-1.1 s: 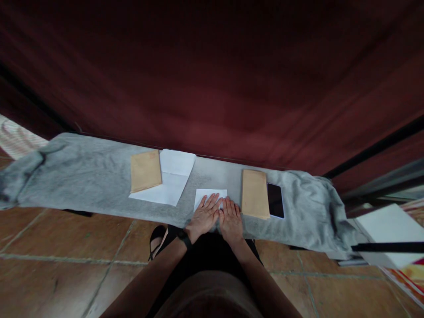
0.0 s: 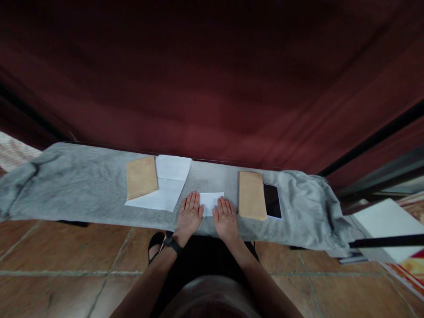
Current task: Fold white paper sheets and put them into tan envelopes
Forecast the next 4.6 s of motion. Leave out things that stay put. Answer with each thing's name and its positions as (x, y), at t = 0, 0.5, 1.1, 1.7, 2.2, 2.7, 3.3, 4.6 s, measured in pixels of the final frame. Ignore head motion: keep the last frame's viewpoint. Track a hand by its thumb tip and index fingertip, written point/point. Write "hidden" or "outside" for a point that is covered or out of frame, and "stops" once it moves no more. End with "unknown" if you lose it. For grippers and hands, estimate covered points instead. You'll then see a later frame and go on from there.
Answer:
left hand: (201, 207)/(198, 195) (198, 209)/(199, 196) (202, 208)/(200, 196) (203, 208)/(201, 196) (204, 207)/(201, 196) (224, 214)/(223, 201) (209, 207)/(205, 195) (203, 208)/(201, 196)
right hand: (215, 211)/(218, 200) (202, 207)/(204, 196) (217, 208)/(222, 196) (215, 214)/(216, 202) (219, 216)/(221, 204) (222, 218)/(221, 204) (220, 216)/(222, 203) (214, 207)/(221, 196)

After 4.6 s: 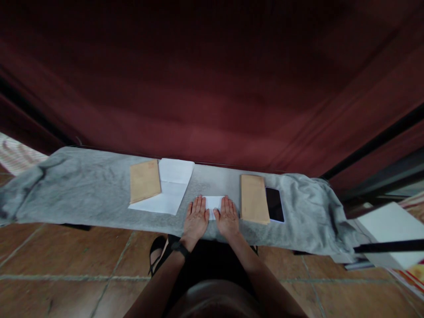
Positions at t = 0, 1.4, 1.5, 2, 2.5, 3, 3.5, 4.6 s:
left hand: (206, 212)/(204, 200) (207, 212)/(205, 199) (207, 212)/(205, 199) (207, 212)/(204, 198) (207, 215)/(208, 201) (207, 212)/(205, 199) (205, 213)/(200, 201) (217, 215)/(216, 203)
right hand: (217, 211)/(224, 199) (217, 222)/(223, 209) (217, 220)/(222, 208) (184, 240)/(178, 241) (200, 219)/(196, 209) (216, 210)/(222, 198) (221, 213)/(226, 200) (224, 213)/(226, 201)

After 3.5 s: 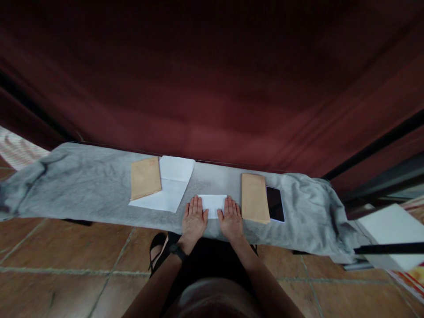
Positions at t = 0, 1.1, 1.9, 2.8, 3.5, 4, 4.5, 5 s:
tan envelope: (146, 178) (146, 178) (146, 178) (146, 178) (143, 175) (138, 174) (185, 203) (192, 208)
left hand: (205, 211)/(200, 199) (217, 213)/(216, 201) (211, 215)/(215, 203) (187, 210)/(189, 200) (141, 197)/(141, 196) (139, 194)/(140, 193) (200, 222)/(208, 215) (210, 232)/(211, 206)
right hand: (221, 211)/(227, 199) (224, 211)/(227, 200) (213, 210)/(215, 199) (215, 210)/(220, 199) (215, 211)/(219, 199) (215, 211)/(219, 199) (214, 210)/(211, 204) unknown

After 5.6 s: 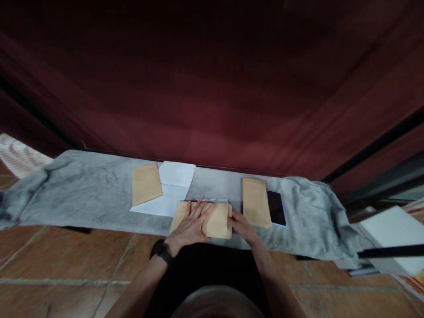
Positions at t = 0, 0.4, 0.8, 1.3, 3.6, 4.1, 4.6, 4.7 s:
tan envelope: (201, 219) (203, 220) (202, 220) (201, 221) (219, 241) (208, 237) (192, 227) (190, 225)
left hand: (209, 240)/(213, 206) (211, 237)/(213, 205) (211, 238)/(212, 206) (212, 239)/(213, 208) (211, 252)/(220, 225) (198, 243)/(208, 220) (181, 239)/(183, 213) (180, 239)/(181, 212)
right hand: (224, 219)/(221, 217) (231, 220)/(230, 216) (229, 217)/(226, 218) (224, 218)/(225, 220) (207, 227)/(211, 211) (214, 233)/(209, 229) (227, 213)/(229, 208) (223, 214)/(229, 208)

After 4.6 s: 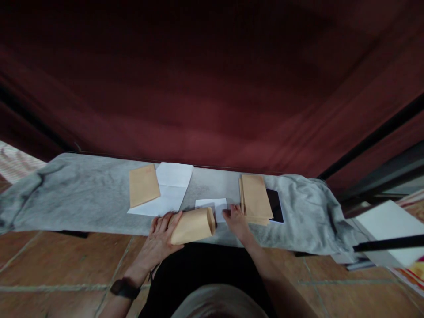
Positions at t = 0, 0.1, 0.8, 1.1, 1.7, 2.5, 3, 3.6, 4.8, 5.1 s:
folded white paper: (214, 208) (214, 208) (216, 210) (234, 200) (232, 224) hidden hidden hidden hidden hidden
tan envelope: (189, 227) (188, 226) (187, 223) (188, 222) (187, 224) (199, 224) (199, 223) (202, 210) (206, 204) (207, 203)
left hand: (179, 240)/(180, 214) (178, 240)/(178, 213) (179, 237)/(176, 212) (179, 237)/(176, 212) (180, 237)/(178, 213) (191, 237)/(192, 211) (192, 233)/(193, 209) (190, 229)/(187, 223) unknown
right hand: (225, 213)/(227, 208) (221, 213)/(226, 207) (227, 208)/(228, 208) (242, 201)/(245, 204) (235, 217)/(238, 219) (219, 224)/(216, 227) (219, 220)/(218, 221) (224, 215)/(221, 214) (227, 220)/(224, 211) (222, 224)/(215, 215)

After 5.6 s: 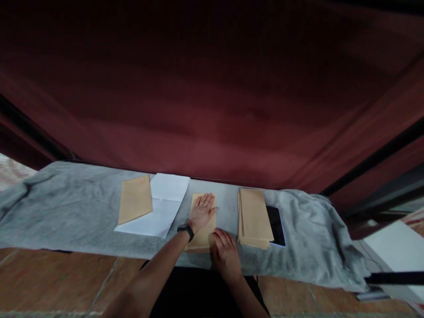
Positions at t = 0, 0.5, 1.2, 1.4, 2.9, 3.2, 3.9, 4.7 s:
left hand: (215, 209)/(215, 198) (211, 233)/(213, 218) (212, 233)/(213, 217) (212, 233)/(212, 217) (205, 258)/(213, 243) (205, 258)/(214, 243) (202, 262)/(207, 246) (215, 215)/(215, 203)
right hand: (217, 247)/(211, 235) (245, 226)/(246, 213) (255, 224)/(258, 214) (256, 224)/(260, 214) (201, 210)/(202, 200) (202, 220)/(200, 209) (203, 244)/(201, 228) (209, 258)/(201, 250)

